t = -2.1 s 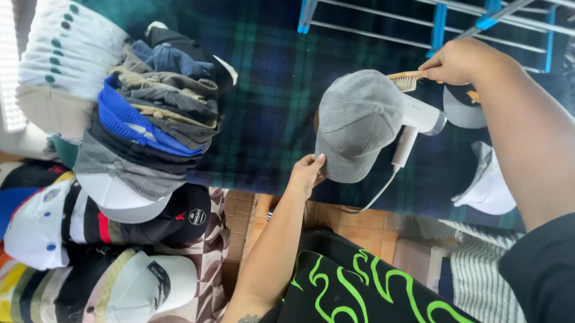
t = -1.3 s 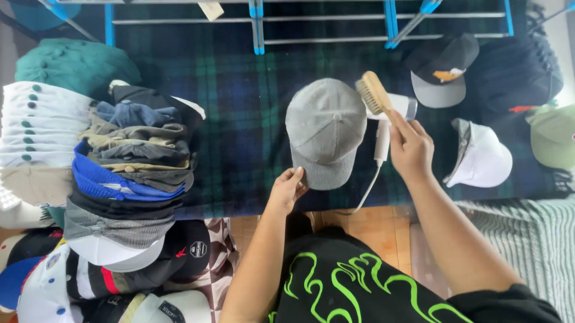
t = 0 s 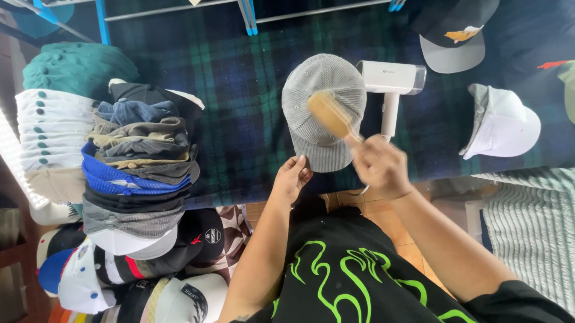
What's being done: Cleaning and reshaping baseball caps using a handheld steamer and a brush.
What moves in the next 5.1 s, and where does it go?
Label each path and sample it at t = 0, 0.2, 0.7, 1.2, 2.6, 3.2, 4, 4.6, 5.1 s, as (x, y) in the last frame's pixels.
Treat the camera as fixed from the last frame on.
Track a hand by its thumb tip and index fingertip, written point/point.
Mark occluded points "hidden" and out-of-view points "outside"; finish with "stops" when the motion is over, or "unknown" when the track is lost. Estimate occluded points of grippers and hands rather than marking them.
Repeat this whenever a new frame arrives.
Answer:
grey corduroy cap: (323, 111) (323, 110) (322, 112) (316, 114) (352, 92) (348, 95) (335, 108) (322, 112) (320, 118)
wooden brush: (336, 121) (319, 152) (424, 134) (446, 106) (436, 123) stops
white handheld steamer: (392, 83) (392, 83) (392, 83) (392, 83) (410, 43) (399, 16) (334, 37) (276, 34) (230, 76)
left hand: (304, 157)/(304, 161) (295, 155)/(301, 162) (285, 161)/(300, 163) (281, 155)/(294, 151) (353, 91)/(325, 78) (341, 92)/(320, 82) (313, 113)/(285, 105) (297, 133)/(283, 122) (296, 143)/(285, 133)
right hand: (356, 148)/(350, 145) (346, 169)/(331, 164) (427, 159)/(430, 143) (406, 131)/(423, 102) (424, 85)/(423, 57) (425, 59)/(417, 25) (393, 56)/(358, 24) (328, 46)/(298, 11) (269, 70)/(264, 64)

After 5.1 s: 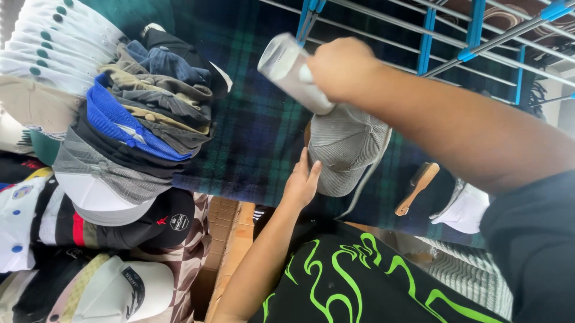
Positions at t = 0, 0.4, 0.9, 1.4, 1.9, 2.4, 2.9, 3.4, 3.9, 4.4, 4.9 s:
grey corduroy cap: (346, 146) (341, 164) (350, 142) (353, 138) (353, 140) (347, 138) (347, 137) (348, 138) (340, 139) (367, 131) (372, 127)
white handheld steamer: (295, 75) (268, 118) (358, 50) (436, 84) (434, 122) (426, 146) (428, 143) (441, 145) (417, 150) (365, 145) (369, 104)
left hand: (318, 161)/(304, 147) (317, 169)/(305, 158) (319, 173)/(304, 162) (321, 172)/(309, 161) (326, 176)/(309, 163) (321, 177)/(303, 167) (327, 181)/(304, 173) (330, 183)/(306, 173) (327, 185)/(304, 172) (319, 179)/(309, 168) (308, 170)/(313, 173)
right hand: (333, 86)/(327, 79) (293, 107)/(290, 105) (397, 60)/(381, 39) (457, 125)/(458, 89) (427, 156)/(435, 140) (426, 173)/(427, 163) (420, 176)/(423, 162) (421, 180)/(426, 162) (397, 184)/(398, 163) (356, 172)/(357, 166) (360, 117)/(345, 126)

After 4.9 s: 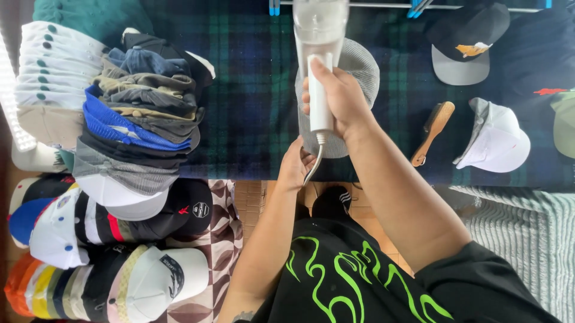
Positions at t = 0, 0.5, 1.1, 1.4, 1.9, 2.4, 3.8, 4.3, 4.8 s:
grey corduroy cap: (358, 76) (339, 93) (338, 92) (336, 93) (339, 93) (338, 93) (334, 92) (333, 94) (333, 98)
white handheld steamer: (321, 45) (277, 119) (321, 157) (353, 161) (408, 128) (392, 151) (301, 150) (378, 153) (417, 89)
left hand: (300, 136)/(308, 139) (276, 134)/(301, 136) (260, 146)/(303, 138) (264, 144)/(303, 137) (275, 139)/(305, 135) (277, 139)/(306, 134) (273, 149)/(298, 144) (280, 144)/(302, 140) (309, 118)/(305, 116)
right hand: (312, 60)/(305, 76) (273, 153)/(289, 137) (320, 187)/(331, 172) (340, 191)/(352, 168) (385, 137)/(386, 141) (373, 163)/(372, 170) (301, 177)/(317, 164) (369, 175)/(373, 171) (404, 102)/(402, 109)

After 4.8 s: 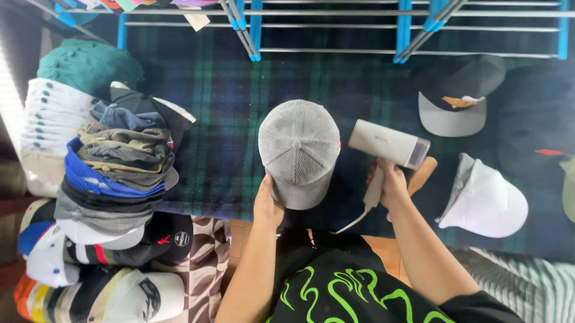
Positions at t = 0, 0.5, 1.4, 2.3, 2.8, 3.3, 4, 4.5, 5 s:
grey corduroy cap: (299, 153) (299, 154) (311, 140) (423, 267) (525, 276) outside outside outside outside
white handheld steamer: (388, 148) (370, 127) stops
light green cap with red logo: (569, 188) (569, 188) (569, 188) (569, 188) (569, 188) (569, 188) (569, 188) outside outside
left hand: (271, 173)/(272, 167) (269, 173)/(265, 167) (269, 162)/(270, 150) (385, 278)/(407, 256) (513, 249)/(521, 239) outside outside/(573, 194) outside outside
right hand: (377, 158)/(377, 163) (364, 148)/(369, 152) (348, 193)/(347, 180) (466, 283)/(481, 274) (569, 291)/(574, 276) outside outside outside outside

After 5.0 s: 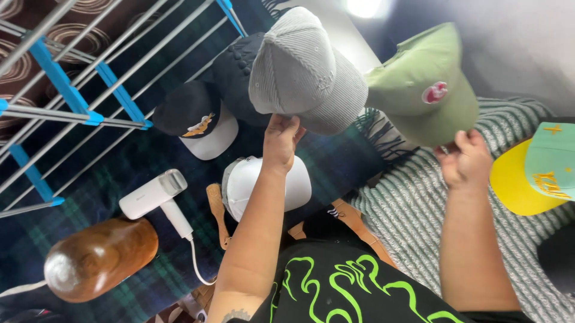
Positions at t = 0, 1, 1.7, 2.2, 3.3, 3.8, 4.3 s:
grey corduroy cap: (305, 74) (336, 70) (335, 73) (351, 54) (350, 51) (334, 67) (334, 67)
light green cap with red logo: (424, 88) (360, 99) (363, 104) (362, 99) (359, 95) (357, 89) (352, 96)
left hand: (297, 116)/(295, 104) (338, 120)/(332, 114) (328, 120)/(327, 125) (356, 52)/(351, 48) (358, 60)/(343, 65) (330, 53)/(316, 34) (332, 116)/(312, 109)
right hand: (458, 132)/(463, 124) (389, 129)/(394, 129) (384, 128)/(390, 133) (391, 124)/(397, 126) (383, 123)/(382, 129) (396, 112)/(419, 107) (363, 54)/(367, 45)

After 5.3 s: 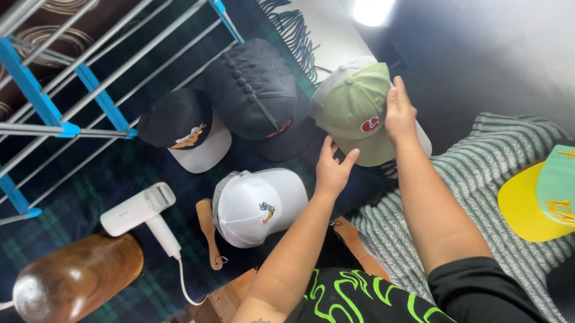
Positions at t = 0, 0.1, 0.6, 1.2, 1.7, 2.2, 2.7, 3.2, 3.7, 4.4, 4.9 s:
white cap with rooster emblem: (261, 206) (261, 206) (261, 210) (216, 268) outside outside outside (31, 288) (51, 294) (63, 297) (47, 306)
left hand: (358, 152)/(330, 138) (349, 161)/(322, 142) (243, 224)/(221, 212) (193, 263)/(186, 236) (81, 307)/(95, 292) outside outside outside/(0, 292) (22, 270)/(35, 260) (28, 263)/(41, 253) outside/(11, 264)
right hand: (395, 90)/(397, 77) (397, 101)/(405, 84) (300, 190)/(304, 183) (266, 234)/(258, 223) outside/(136, 318) outside (74, 282)/(73, 279) (103, 252)/(109, 236) (105, 309)/(112, 281) outside/(113, 317) outside/(122, 311)

